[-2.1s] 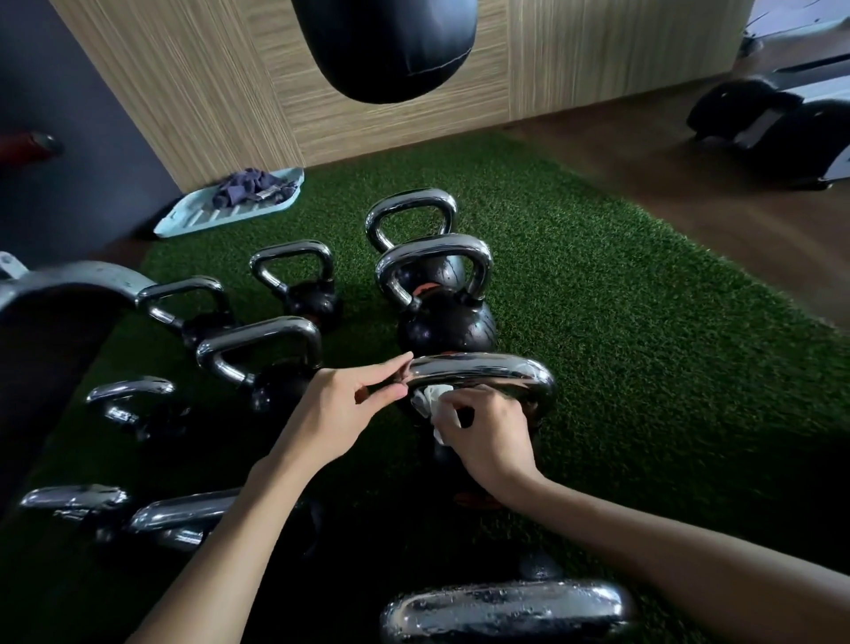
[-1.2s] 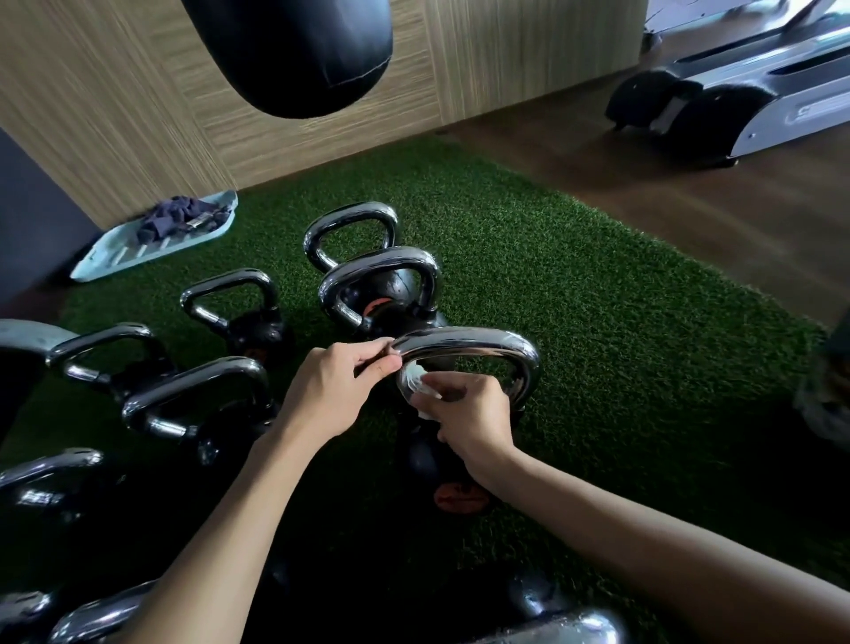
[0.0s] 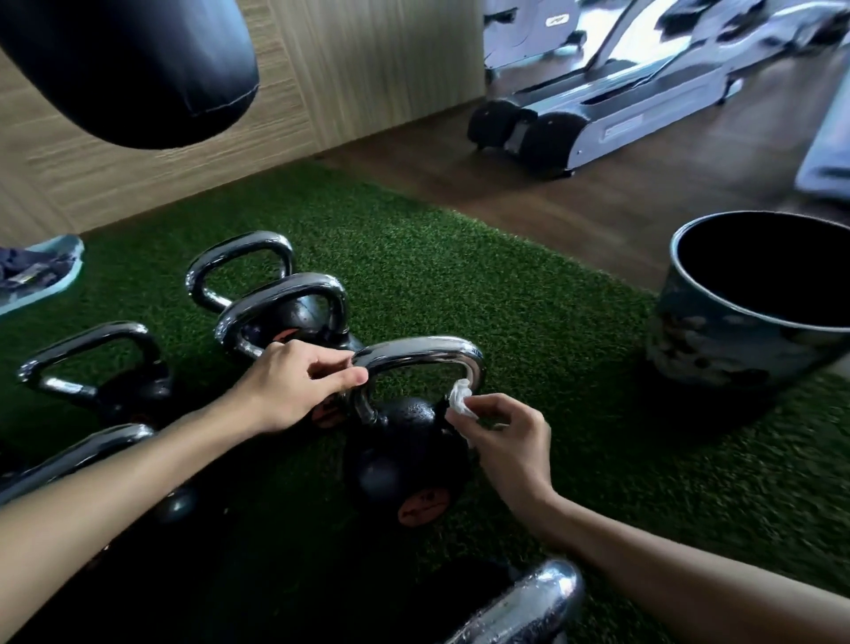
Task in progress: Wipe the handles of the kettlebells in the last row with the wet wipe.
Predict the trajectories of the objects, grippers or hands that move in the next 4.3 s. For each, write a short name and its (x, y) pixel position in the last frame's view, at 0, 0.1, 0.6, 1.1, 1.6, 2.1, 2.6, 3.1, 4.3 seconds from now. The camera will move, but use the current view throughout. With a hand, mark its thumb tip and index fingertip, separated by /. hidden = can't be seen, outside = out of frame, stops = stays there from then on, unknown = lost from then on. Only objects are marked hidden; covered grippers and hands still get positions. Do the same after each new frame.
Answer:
white wet wipe: (461, 398) (467, 391) (468, 384) (437, 372) (424, 362) (397, 372) (375, 391) (381, 446) outside
black kettlebell with chrome handle: (412, 432) (413, 428) (411, 426) (385, 440) (398, 430) (400, 427) (399, 431) (371, 484) outside
black kettlebell with chrome handle: (505, 611) (505, 611) (505, 611) (505, 611) (505, 611) (505, 611) (505, 611) (505, 611) outside
left hand: (368, 372)/(354, 354) (384, 364)/(369, 364) (385, 368)/(367, 375) (359, 407)/(341, 412) (372, 375)/(344, 403) (369, 380)/(348, 375) (369, 391)/(350, 388) (312, 469)/(299, 435) outside
right hand: (449, 410)/(461, 405) (453, 402)/(466, 396) (464, 382)/(474, 390) (425, 378)/(440, 376) (412, 368)/(427, 366) (385, 379)/(400, 375) (367, 405)/(377, 386) (389, 466)/(390, 442) outside/(486, 636)

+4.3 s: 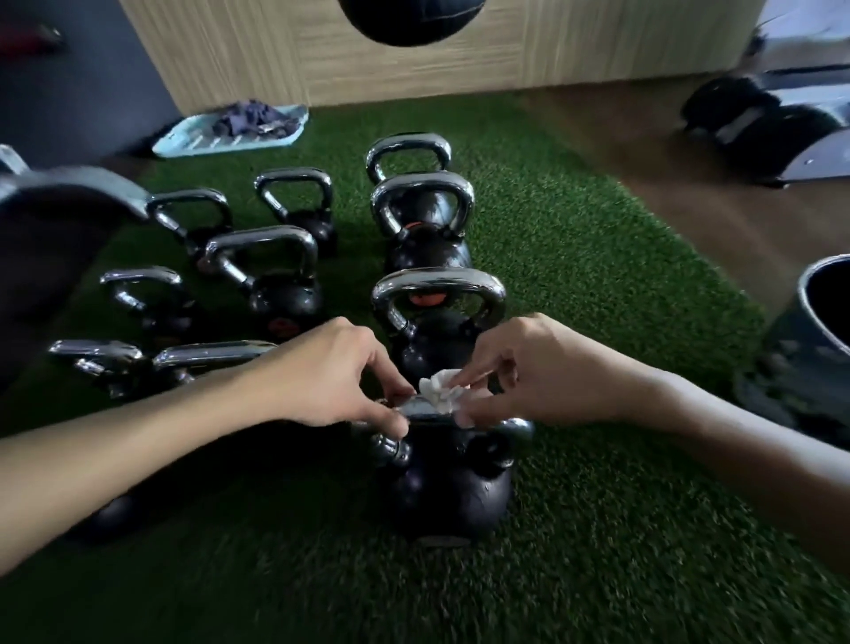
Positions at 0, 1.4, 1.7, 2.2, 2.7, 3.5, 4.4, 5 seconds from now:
white wet wipe: (440, 390) (478, 400) (462, 401) (514, 383) (437, 357) (422, 406) (432, 429) (371, 406)
black kettlebell with chrome handle: (446, 471) (422, 464) (416, 458) (435, 467) (433, 493) (446, 482) (484, 466) (454, 469)
left hand: (421, 439)/(414, 399) (364, 422)/(367, 381) (337, 415)/(342, 373) (393, 424)/(397, 383) (432, 384)/(422, 333) (423, 424)/(441, 383) (433, 439)/(434, 410) (372, 414)/(368, 388)
right hand: (454, 414)/(451, 391) (479, 416)/(482, 385) (461, 422)/(467, 390) (511, 397)/(516, 369) (436, 365)/(434, 370) (473, 426)/(459, 390) (555, 424)/(540, 379) (494, 417)/(477, 387)

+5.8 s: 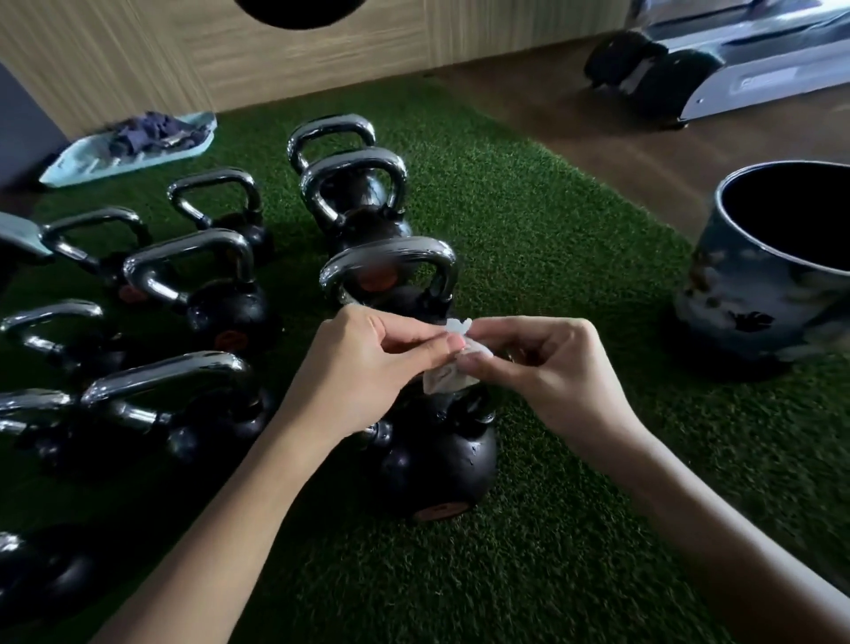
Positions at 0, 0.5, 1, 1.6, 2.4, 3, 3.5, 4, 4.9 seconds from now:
white wet wipe: (454, 356) (534, 351) (481, 355) (441, 307) (350, 335) (374, 404) (508, 307) (479, 325) (426, 352)
black kettlebell with chrome handle: (434, 445) (439, 424) (430, 389) (414, 392) (410, 383) (401, 383) (444, 425) stops
left hand: (463, 337)/(466, 330) (431, 378)/(451, 335) (444, 304)/(448, 279) (416, 298)/(432, 289) (410, 295)/(430, 281) (408, 302)/(424, 280) (430, 379)/(438, 343) (436, 366)/(338, 369) (411, 352)/(316, 384)
right hand: (467, 365)/(468, 331) (543, 358)/(551, 337) (481, 358)/(495, 345) (436, 314)/(450, 297) (345, 340)/(363, 322) (379, 417)/(380, 398) (507, 307)/(508, 292) (478, 328)/(473, 312) (430, 345)/(424, 348)

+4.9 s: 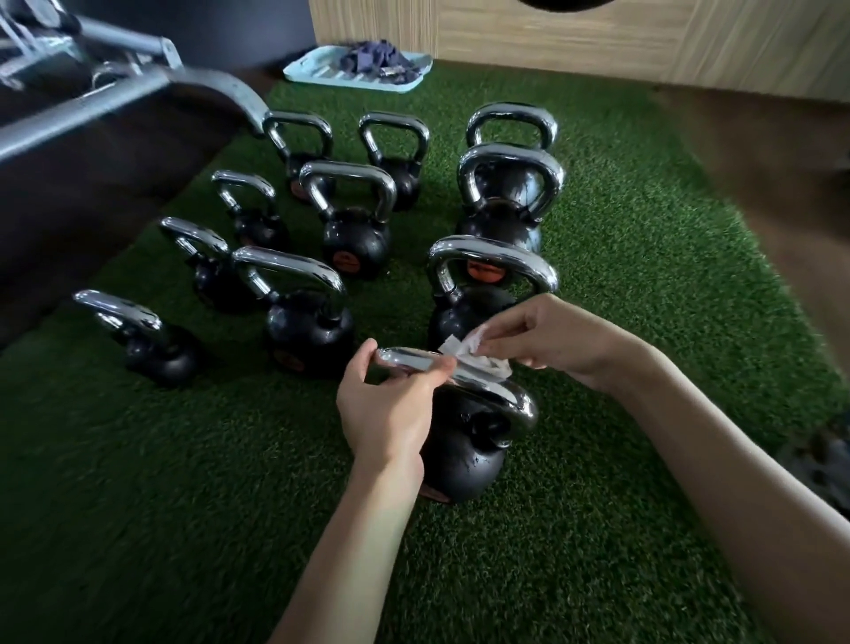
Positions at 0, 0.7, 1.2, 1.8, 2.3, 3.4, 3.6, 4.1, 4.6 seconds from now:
white wet wipe: (475, 356) (406, 360) (476, 352) (480, 387) (517, 428) (346, 419) (341, 420) (407, 424) (515, 361)
black kettlebell with chrome handle: (461, 428) (434, 432) (459, 413) (451, 430) (448, 440) (406, 458) (407, 459) (409, 454) (454, 419)
left hand: (459, 349)/(379, 332) (444, 381)/(364, 351) (452, 347)/(377, 331) (441, 396)/(375, 355) (433, 432)/(363, 377) (405, 477)/(325, 418) (406, 474)/(327, 418) (401, 460)/(328, 406) (446, 352)/(386, 336)
right hand: (482, 352)/(476, 352) (412, 355)/(410, 364) (479, 351)/(481, 363) (486, 393)/(472, 390) (526, 438)/(504, 418) (350, 421)/(339, 413) (350, 419)/(337, 409) (423, 433)/(403, 423) (525, 374)/(514, 359)

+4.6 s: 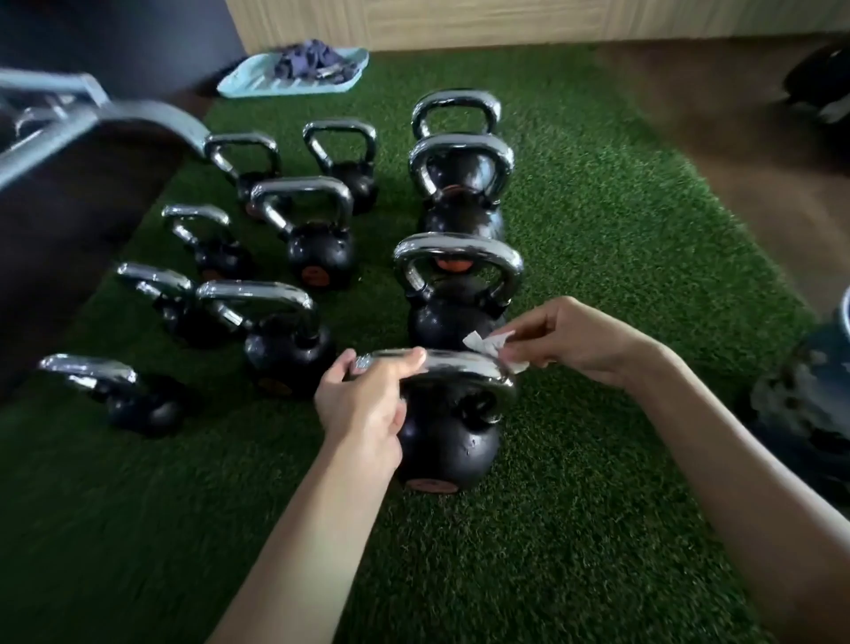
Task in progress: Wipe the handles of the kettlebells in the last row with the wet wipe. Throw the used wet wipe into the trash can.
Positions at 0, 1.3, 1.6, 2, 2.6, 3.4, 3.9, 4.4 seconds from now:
white wet wipe: (493, 349) (404, 331) (418, 323) (430, 333) (474, 370) (513, 437) outside outside
black kettlebell with chrome handle: (442, 418) (460, 382) (462, 379) (457, 383) (454, 396) (449, 422) (410, 417) (410, 417)
left hand: (424, 354)/(364, 348) (422, 306)/(437, 289) (422, 307)/(431, 287) (415, 318)/(427, 295) (414, 339)/(426, 314) (465, 379)/(496, 316) (783, 299)/(792, 231) outside
right hand: (505, 361)/(492, 347) (397, 330)/(404, 327) (416, 315)/(425, 311) (432, 325)/(442, 324) (486, 359)/(485, 373) (513, 443)/(515, 421) outside outside

